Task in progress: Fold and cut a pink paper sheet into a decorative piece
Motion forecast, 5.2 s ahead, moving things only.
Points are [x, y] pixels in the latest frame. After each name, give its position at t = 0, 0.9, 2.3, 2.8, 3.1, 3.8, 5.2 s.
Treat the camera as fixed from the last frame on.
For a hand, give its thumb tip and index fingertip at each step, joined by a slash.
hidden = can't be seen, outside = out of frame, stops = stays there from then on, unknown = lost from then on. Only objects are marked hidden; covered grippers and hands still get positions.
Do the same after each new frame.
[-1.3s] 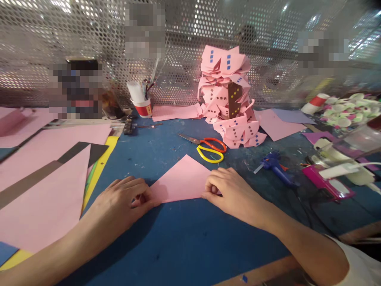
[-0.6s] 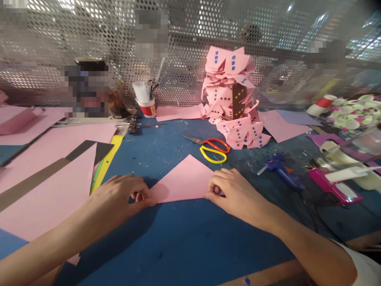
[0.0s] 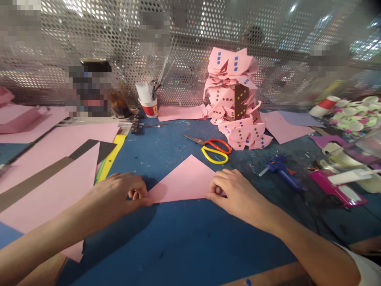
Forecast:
folded pink paper triangle: [187, 181] [187, 181] [191, 179] [190, 178] [191, 177] stops
left hand: [151, 197]/[143, 200] [142, 197]/[135, 201] [181, 195]/[179, 198] [178, 194]/[176, 195] [179, 193]/[183, 199] [182, 202]/[191, 202] [181, 203]/[192, 203]
right hand: [208, 192]/[216, 197] [209, 192]/[216, 196] [209, 193]/[216, 196] [205, 193]/[216, 196] [206, 191]/[216, 195] [210, 194]/[220, 195] [219, 192]/[226, 194]

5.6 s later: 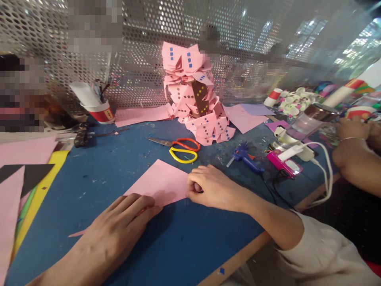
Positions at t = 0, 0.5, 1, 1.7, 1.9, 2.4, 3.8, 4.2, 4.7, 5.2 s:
right hand: [192, 192]/[196, 192] [195, 191]/[199, 191] [199, 189]/[203, 191] [201, 190]/[206, 190] [201, 190]/[208, 189] [204, 188]/[210, 189] [208, 185]/[211, 187] [209, 186]/[212, 187] [213, 184]/[214, 185] [217, 182]/[213, 185]

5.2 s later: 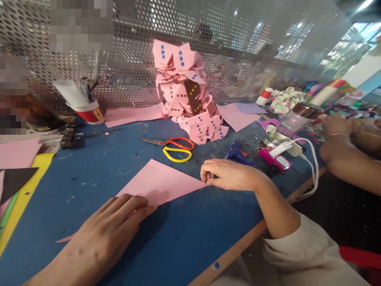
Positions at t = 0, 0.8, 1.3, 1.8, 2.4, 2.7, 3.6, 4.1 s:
left hand: [140, 219]/[154, 212] [142, 216]/[156, 212] [142, 214]/[158, 209] [142, 214]/[156, 211] [141, 213]/[153, 214] [150, 205]/[151, 209] [146, 205]/[148, 200] [143, 206]/[148, 201]
right hand: [212, 180]/[208, 183] [172, 197]/[174, 196] [167, 199]/[167, 197] [176, 197]/[169, 197] [177, 196]/[171, 197] [171, 196]/[171, 197] [171, 198]/[169, 197] [174, 197]/[170, 197]

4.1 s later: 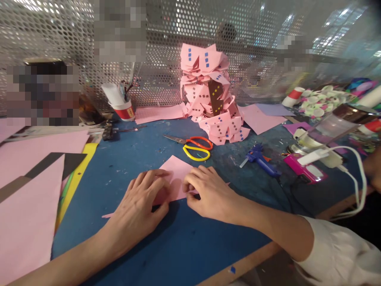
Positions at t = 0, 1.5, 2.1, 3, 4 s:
left hand: [164, 197]/[168, 194] [158, 199]/[167, 195] [156, 200]/[167, 196] [158, 200]/[161, 197] [143, 206]/[160, 197]

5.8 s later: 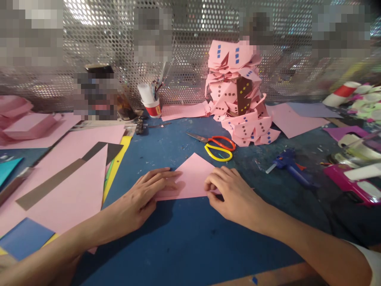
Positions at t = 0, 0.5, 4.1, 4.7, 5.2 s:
left hand: [152, 197]/[181, 186] [146, 198]/[179, 185] [160, 193]/[175, 183] [168, 198]/[180, 188] [167, 201]/[176, 193]
right hand: [215, 191]/[210, 193] [215, 191]/[210, 193] [224, 198]/[221, 189] [219, 197]/[219, 192] [219, 193]/[218, 194]

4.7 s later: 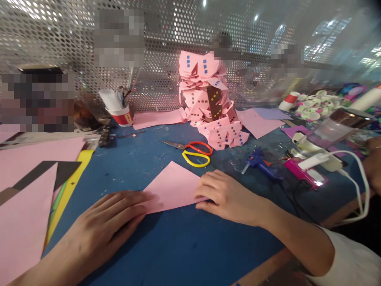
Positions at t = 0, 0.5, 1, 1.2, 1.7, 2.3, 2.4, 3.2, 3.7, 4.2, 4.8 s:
left hand: [141, 220]/[156, 204] [141, 222]/[151, 210] [141, 222]/[149, 217] [144, 223]/[149, 219] [147, 219]/[148, 218] [150, 215]/[146, 219] [149, 215]/[146, 221] [148, 213]/[146, 213] [147, 212]/[142, 211] [141, 215]/[134, 212] [134, 216]/[128, 214]
right hand: [198, 206]/[198, 201] [198, 202]/[198, 203] [197, 204]/[198, 205] [197, 205]/[198, 206] [195, 203]/[199, 204] [195, 200]/[204, 200] [196, 199]/[204, 200] stops

